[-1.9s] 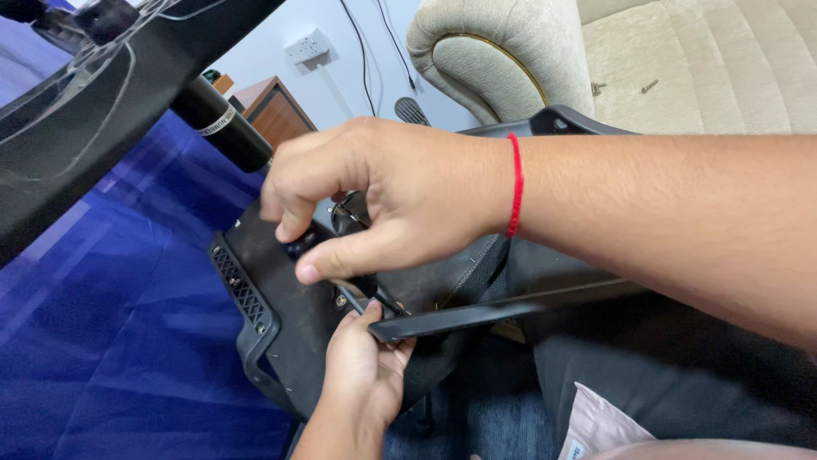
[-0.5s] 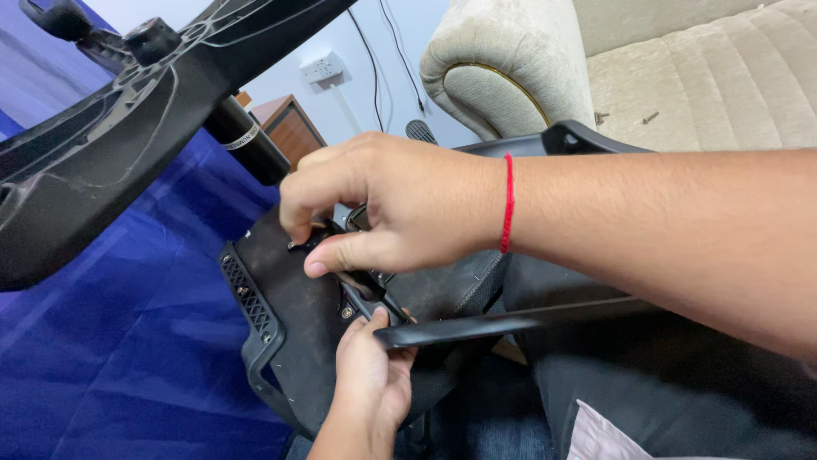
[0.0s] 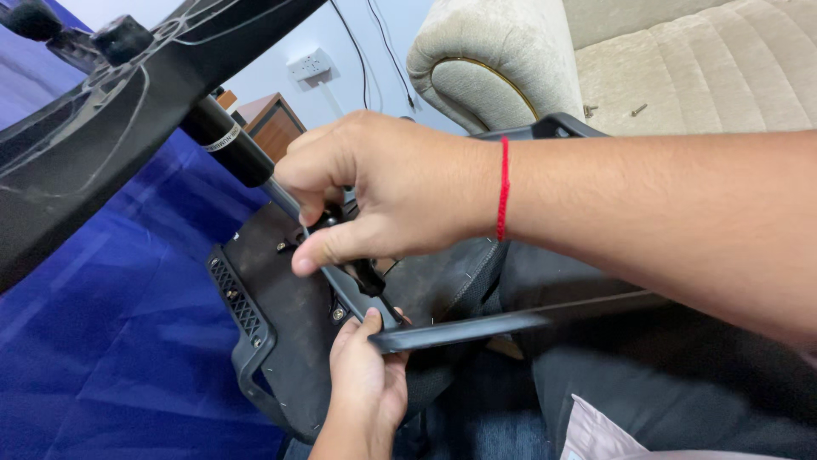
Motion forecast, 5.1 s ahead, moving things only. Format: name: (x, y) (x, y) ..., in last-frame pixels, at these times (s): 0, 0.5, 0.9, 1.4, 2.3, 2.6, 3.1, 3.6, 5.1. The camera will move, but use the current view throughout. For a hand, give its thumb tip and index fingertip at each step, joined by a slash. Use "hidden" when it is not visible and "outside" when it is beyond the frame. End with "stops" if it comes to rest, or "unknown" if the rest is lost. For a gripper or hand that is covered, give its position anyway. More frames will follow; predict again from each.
black plastic chair backrest frame with holes: (511, 133) (492, 148) (484, 153) (480, 149) (486, 159) (480, 155) (482, 153) (494, 142) (492, 126)
black-handled screwdriver: (360, 268) (353, 285) (323, 273) (322, 261) (336, 280) (357, 281) (358, 283) (362, 276) (356, 276)
left hand: (369, 309)/(381, 306) (368, 305)/(376, 297) (361, 293)/(380, 287) (367, 296)/(374, 289) (365, 303)/(375, 302) (365, 307)/(375, 304) (365, 306)/(376, 303) (367, 304)/(379, 303) (370, 297)/(384, 292)
right hand: (312, 269)/(338, 214) (290, 291)/(315, 243) (284, 327)/(314, 279) (294, 311)/(304, 271) (320, 270)/(274, 250) (319, 276)/(325, 231) (310, 273)/(329, 238) (313, 275)/(323, 253) (326, 270)/(302, 256)

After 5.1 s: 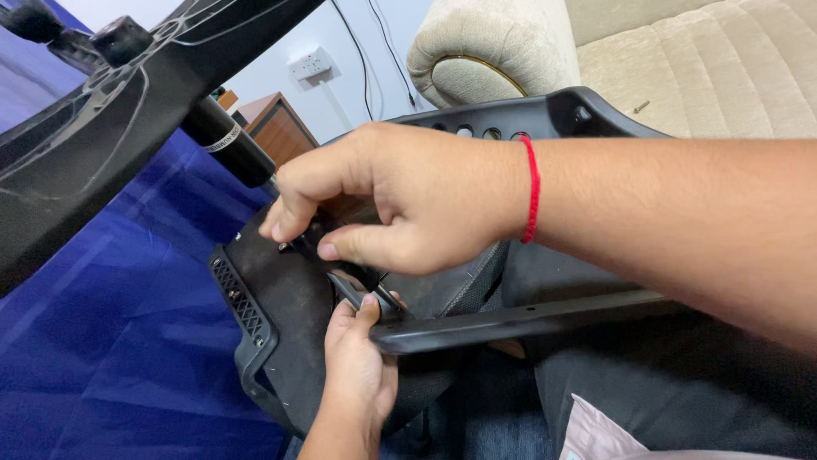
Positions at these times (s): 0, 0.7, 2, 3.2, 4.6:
black plastic chair backrest frame with holes: (492, 123) (490, 135) (441, 191) (393, 224) (394, 226)
black-handled screwdriver: (355, 271) (350, 279) (631, 145) (473, 183) (481, 187)
left hand: (368, 294)/(382, 289) (373, 297)/(384, 284) (334, 339)/(351, 337) (331, 318)/(320, 311) (319, 320)/(319, 311)
right hand: (325, 265)/(301, 251) (320, 269)/(298, 250) (533, 182)/(543, 170) (467, 219)/(470, 198) (472, 223)/(482, 203)

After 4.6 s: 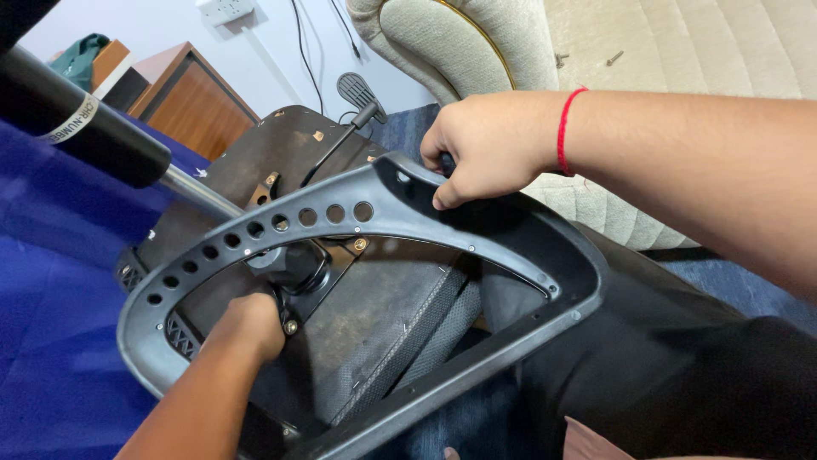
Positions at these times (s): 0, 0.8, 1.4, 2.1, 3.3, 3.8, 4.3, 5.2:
black plastic chair backrest frame with holes: (338, 224) (319, 235) (285, 320) (301, 360) (272, 368) (285, 349) (268, 341) (269, 336)
black-handled screwdriver: (447, 164) (431, 178) (371, 229) hidden (471, 206) (481, 255) (498, 252) (541, 215)
left hand: (267, 333)/(268, 321) (262, 397)/(258, 380) outside (319, 420)/(319, 430) (435, 255)/(450, 280) (433, 295)/(447, 302) (432, 291)/(448, 292) (428, 288)/(453, 281)
right hand: (439, 210)/(450, 183) (415, 216)/(421, 205) (377, 268)/(374, 253) (385, 267)/(358, 263) (472, 236)/(470, 229) (488, 286)/(481, 287) (504, 279)/(496, 284) (497, 314)/(484, 301)

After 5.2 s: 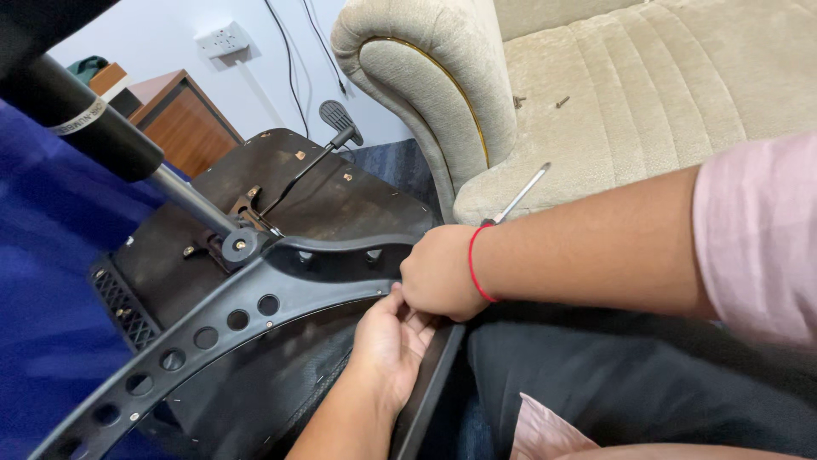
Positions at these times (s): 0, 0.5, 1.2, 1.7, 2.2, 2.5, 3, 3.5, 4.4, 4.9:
black-handled screwdriver: (495, 221) (506, 222) (508, 209) (508, 205) (486, 219) (473, 227) (503, 216) (534, 205) (560, 221) (572, 219)
left hand: (399, 286)/(420, 280) (400, 285)/(426, 280) (409, 288)/(435, 281) (401, 287)/(433, 282) (428, 300)/(436, 297) (429, 300)/(441, 304) (431, 296)/(445, 296) (430, 297)/(446, 296) (426, 291)/(445, 292) (425, 290)/(444, 293)
right hand: (458, 305)/(448, 294) (454, 302)/(446, 293) (444, 299)/(419, 299) (437, 293)/(413, 283) (449, 287)/(423, 281) (475, 251)/(453, 238) (460, 279)/(440, 272) (450, 287)/(442, 284) stops

